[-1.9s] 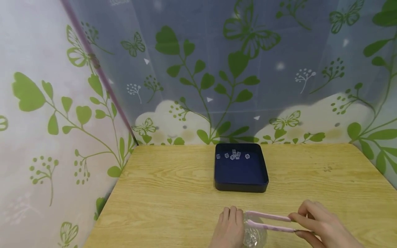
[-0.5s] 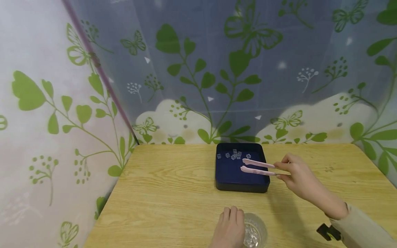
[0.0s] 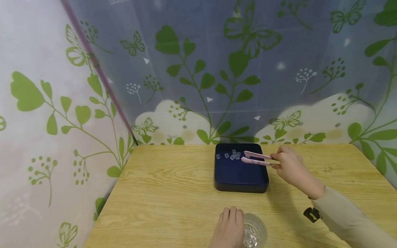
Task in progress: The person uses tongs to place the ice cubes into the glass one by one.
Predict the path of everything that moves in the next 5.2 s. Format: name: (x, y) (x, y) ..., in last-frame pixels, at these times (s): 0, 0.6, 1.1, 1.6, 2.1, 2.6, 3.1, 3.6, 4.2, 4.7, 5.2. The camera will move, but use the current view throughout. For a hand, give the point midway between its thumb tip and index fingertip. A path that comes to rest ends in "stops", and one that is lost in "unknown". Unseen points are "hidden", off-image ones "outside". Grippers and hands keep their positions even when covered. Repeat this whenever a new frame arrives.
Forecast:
pink tongs: (264, 159) (259, 156) (255, 156) (255, 157) (258, 158) (262, 158) (266, 161) (269, 170) (278, 188) (278, 207) (281, 225)
clear ice cube: (247, 156) (247, 156) (247, 157) (247, 157) (247, 157) (247, 156) (248, 157) (247, 165) (253, 183) (250, 202) (252, 220)
right hand: (268, 160) (264, 158) (259, 156) (261, 157) (263, 159) (268, 160) (272, 162) (276, 169) (282, 186) (287, 205) (289, 222)

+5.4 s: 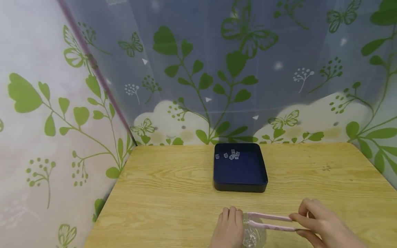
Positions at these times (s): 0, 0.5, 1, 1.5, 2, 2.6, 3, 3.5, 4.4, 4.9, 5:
pink tongs: (280, 223) (274, 214) (272, 196) (265, 167) (256, 158) (248, 156) (248, 158) (248, 159) (252, 157) (255, 158) (256, 159)
right hand: (287, 221) (282, 211) (280, 194) (271, 167) (261, 157) (255, 156) (254, 158) (254, 159) (259, 156) (262, 157) (262, 158)

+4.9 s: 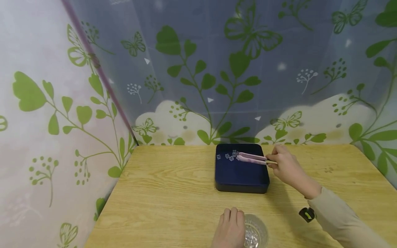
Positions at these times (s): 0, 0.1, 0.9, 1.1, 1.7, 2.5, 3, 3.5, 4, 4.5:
pink tongs: (257, 159) (258, 160) (263, 166) (267, 170) (280, 200) (283, 228) (280, 219) (268, 197) (259, 161) (251, 157)
clear ice cube: (238, 158) (239, 158) (241, 164) (243, 167) (251, 196) (255, 227) hidden hidden hidden hidden
right hand: (264, 158) (264, 159) (270, 165) (275, 171) (290, 199) (291, 223) (288, 217) (275, 195) (267, 163) (256, 157)

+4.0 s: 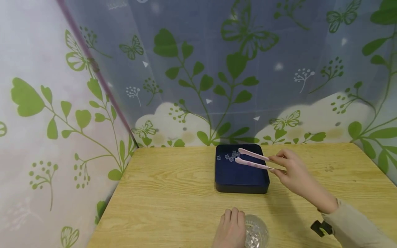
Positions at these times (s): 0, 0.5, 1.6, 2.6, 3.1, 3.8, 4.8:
pink tongs: (258, 161) (250, 157) (244, 162) (249, 162) (254, 164) (263, 173) (274, 205)
clear ice cube: (231, 159) (231, 159) (231, 160) (233, 159) (236, 162) (241, 169) (245, 201)
right hand: (266, 163) (256, 157) (252, 164) (258, 165) (261, 163) (271, 172) (282, 205)

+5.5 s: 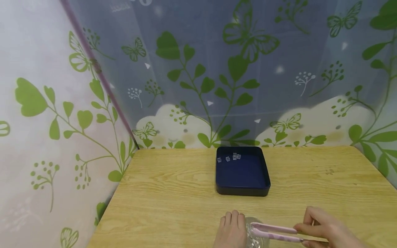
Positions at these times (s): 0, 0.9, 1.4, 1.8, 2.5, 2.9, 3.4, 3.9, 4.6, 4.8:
pink tongs: (282, 234) (280, 226) (275, 207) (270, 183) (252, 157) (248, 159) (249, 158) (250, 159) (251, 163) (251, 164)
right hand: (293, 234) (289, 224) (283, 207) (279, 185) (259, 158) (254, 159) (255, 161) (256, 163) (258, 166) (259, 166)

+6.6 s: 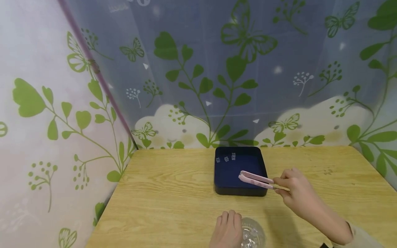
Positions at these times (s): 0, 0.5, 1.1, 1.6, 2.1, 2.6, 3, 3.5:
pink tongs: (262, 181) (268, 205) (278, 234) (278, 237) (275, 233) (271, 222) (264, 206) (258, 181)
clear ice cube: (241, 176) (243, 197) (250, 226) (249, 230) hidden hidden hidden hidden
right hand: (269, 183) (274, 205) (288, 232) (287, 236) (283, 230) (281, 222) (274, 207) (266, 182)

